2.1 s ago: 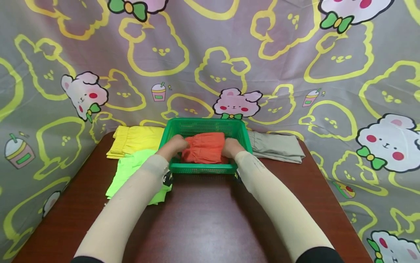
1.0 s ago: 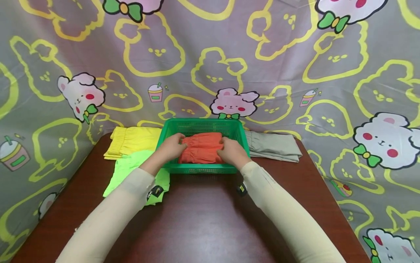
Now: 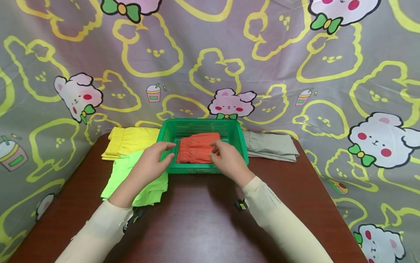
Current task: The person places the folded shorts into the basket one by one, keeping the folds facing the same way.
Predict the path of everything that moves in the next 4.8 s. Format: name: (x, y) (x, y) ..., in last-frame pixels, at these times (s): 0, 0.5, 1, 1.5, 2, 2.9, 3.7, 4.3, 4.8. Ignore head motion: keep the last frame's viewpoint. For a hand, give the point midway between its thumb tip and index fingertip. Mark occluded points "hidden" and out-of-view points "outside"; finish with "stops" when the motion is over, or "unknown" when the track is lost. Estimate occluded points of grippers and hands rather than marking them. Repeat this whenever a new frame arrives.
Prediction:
neon green folded shorts: (129, 171) (129, 171) (129, 171) (129, 171) (129, 171) (138, 178) (137, 179) (136, 180) (135, 185)
left hand: (175, 150) (168, 159) (159, 170) (143, 172) (130, 169) (129, 177) (127, 180) (127, 182) (124, 189)
right hand: (208, 151) (203, 156) (185, 166) (172, 179) (166, 182) (154, 183) (145, 189) (148, 195) (146, 200)

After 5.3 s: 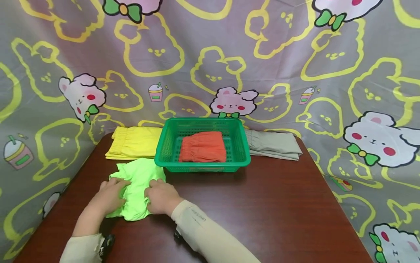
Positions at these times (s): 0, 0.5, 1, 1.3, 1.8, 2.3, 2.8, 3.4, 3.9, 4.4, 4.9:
neon green folded shorts: (136, 188) (140, 192) (144, 195) (147, 197) (153, 200) (161, 202) (168, 202) (178, 202) (184, 202) (191, 202) (199, 201)
left hand: (126, 191) (127, 193) (133, 198) (136, 201) (143, 204) (150, 205) (158, 203) (167, 202) (171, 202) (178, 203) (185, 203)
right hand: (148, 203) (151, 209) (155, 213) (158, 215) (164, 219) (174, 220) (182, 221) (190, 222) (196, 225) (203, 224) (211, 224)

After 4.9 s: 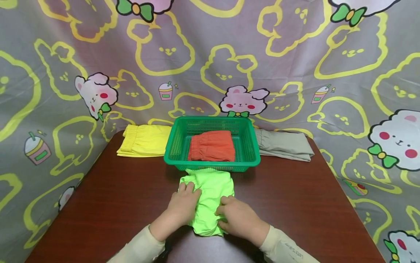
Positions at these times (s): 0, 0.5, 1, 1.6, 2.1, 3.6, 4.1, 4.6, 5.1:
neon green folded shorts: (207, 200) (212, 200) (213, 200) (213, 200) (213, 200) (209, 200) (211, 199) (215, 200) (219, 201)
left hand: (194, 201) (198, 201) (199, 201) (198, 199) (199, 196) (189, 192) (191, 194) (196, 192) (200, 189)
right hand: (219, 223) (224, 223) (224, 221) (224, 221) (224, 221) (225, 218) (236, 196) (239, 200) (238, 200)

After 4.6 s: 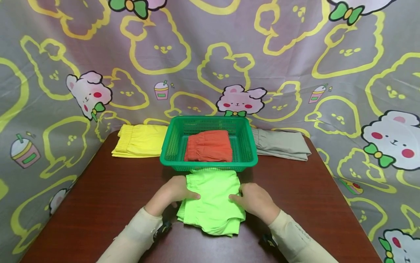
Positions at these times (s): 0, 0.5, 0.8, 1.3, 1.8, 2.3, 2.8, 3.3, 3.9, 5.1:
left hand: (192, 193) (197, 191) (198, 191) (199, 188) (198, 181) (198, 185) (193, 185) (192, 183) (198, 182) (200, 187)
right hand: (236, 201) (236, 201) (236, 199) (237, 195) (237, 197) (236, 194) (235, 193) (232, 196) (234, 194) (232, 188)

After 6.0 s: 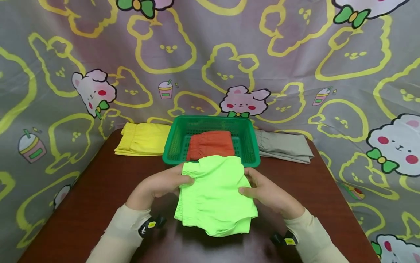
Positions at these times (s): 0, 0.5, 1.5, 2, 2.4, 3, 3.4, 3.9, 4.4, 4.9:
neon green folded shorts: (215, 195) (217, 186) (219, 181) (219, 177) (218, 168) (219, 154) (218, 148) (218, 143) (216, 139) (216, 136)
left hand: (199, 177) (198, 164) (198, 160) (191, 157) (191, 150) (194, 137) (194, 132) (193, 127) (194, 123) (194, 121)
right hand: (237, 182) (240, 175) (243, 170) (242, 166) (242, 159) (243, 146) (241, 141) (241, 135) (238, 131) (237, 128)

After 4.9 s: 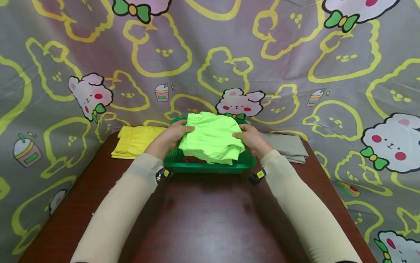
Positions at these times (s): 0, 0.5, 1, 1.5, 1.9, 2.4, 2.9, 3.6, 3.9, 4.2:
left hand: (190, 124) (191, 124) (189, 126) (189, 130) (190, 133) (190, 134) (189, 136) stops
right hand: (233, 130) (232, 129) (231, 131) (230, 134) (231, 135) (231, 137) (231, 138) (229, 143) stops

